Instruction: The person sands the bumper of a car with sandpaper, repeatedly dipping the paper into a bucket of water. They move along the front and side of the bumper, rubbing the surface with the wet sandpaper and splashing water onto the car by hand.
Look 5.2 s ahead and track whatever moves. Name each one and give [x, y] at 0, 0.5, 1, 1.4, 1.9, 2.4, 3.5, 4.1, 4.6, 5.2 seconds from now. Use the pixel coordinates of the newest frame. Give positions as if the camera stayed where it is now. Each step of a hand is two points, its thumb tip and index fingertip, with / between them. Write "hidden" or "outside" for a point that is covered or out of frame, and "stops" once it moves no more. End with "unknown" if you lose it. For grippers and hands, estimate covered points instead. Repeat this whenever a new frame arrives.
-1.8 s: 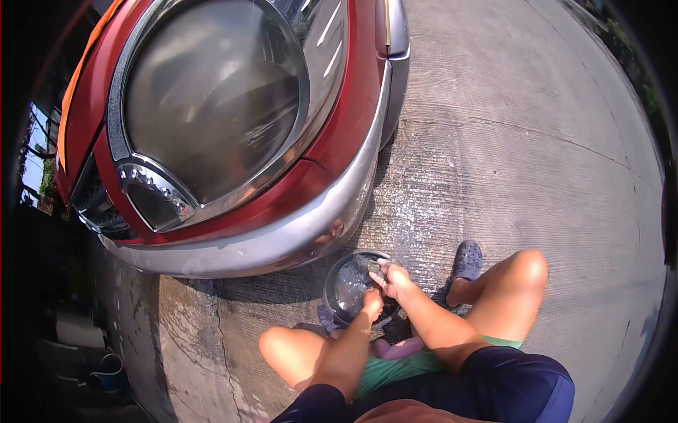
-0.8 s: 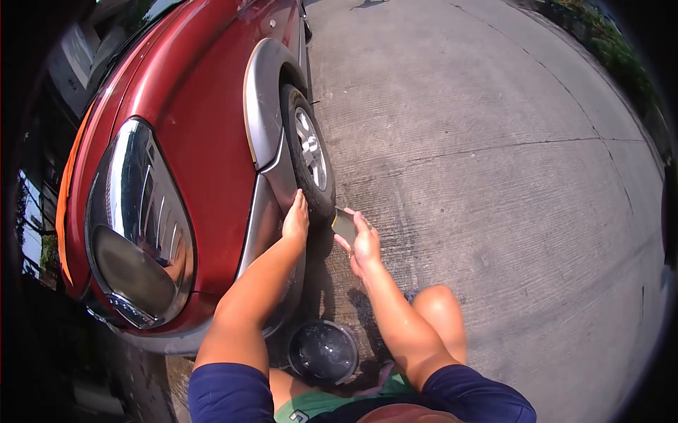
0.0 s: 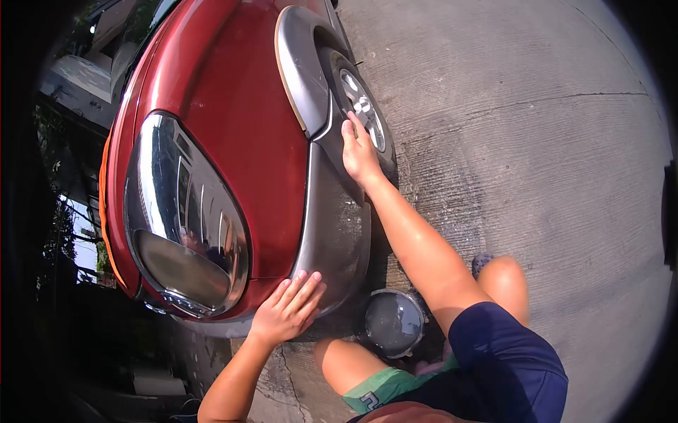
small dark sandpaper piece: [364, 138] [335, 110] [344, 126] hidden hidden hidden hidden [384, 319] [350, 321] [401, 319]
left hand: [313, 308]/[319, 286] [313, 301]/[318, 286] [314, 302]/[319, 286] [358, 266]/[351, 235] [361, 232]/[367, 208] [341, 262]/[329, 224] outside [384, 320]/[394, 319] [383, 311]/[390, 309] [303, 319]/[299, 311]
right hand: [347, 120]/[352, 116] [333, 117]/[341, 103] [345, 140]/[351, 123] [379, 188]/[377, 185] [415, 244]/[402, 234] [412, 244]/[396, 236] [418, 260]/[411, 251] [386, 313]/[376, 314] [355, 317]/[346, 309] [402, 310]/[397, 308]

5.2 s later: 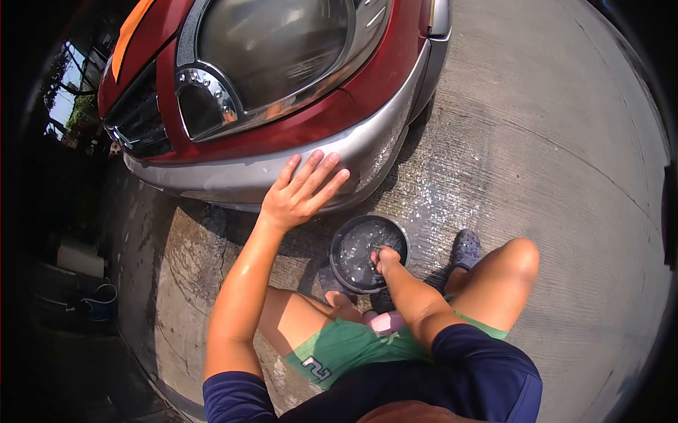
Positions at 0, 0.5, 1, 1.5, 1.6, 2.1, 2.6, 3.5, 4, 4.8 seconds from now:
small dark sandpaper piece: [376, 257] [381, 236] [336, 232] [360, 237] [363, 239] hidden hidden hidden hidden hidden
left hand: [329, 188]/[343, 170] [302, 203]/[298, 209] [277, 209]/[289, 202] [304, 214]/[294, 214] [328, 244]/[324, 244] [378, 310]/[381, 311] [365, 273]/[366, 276] [288, 338]/[297, 341] [241, 259]/[248, 248] [242, 203]/[249, 205]
right hand: [381, 248]/[376, 244] [378, 235]/[372, 228] [340, 224]/[334, 221] [358, 239]/[358, 230] [363, 245]/[360, 235] [373, 268]/[372, 265] [353, 262]/[352, 264] [364, 244]/[367, 243] [260, 207]/[287, 201] [260, 214]/[300, 204]

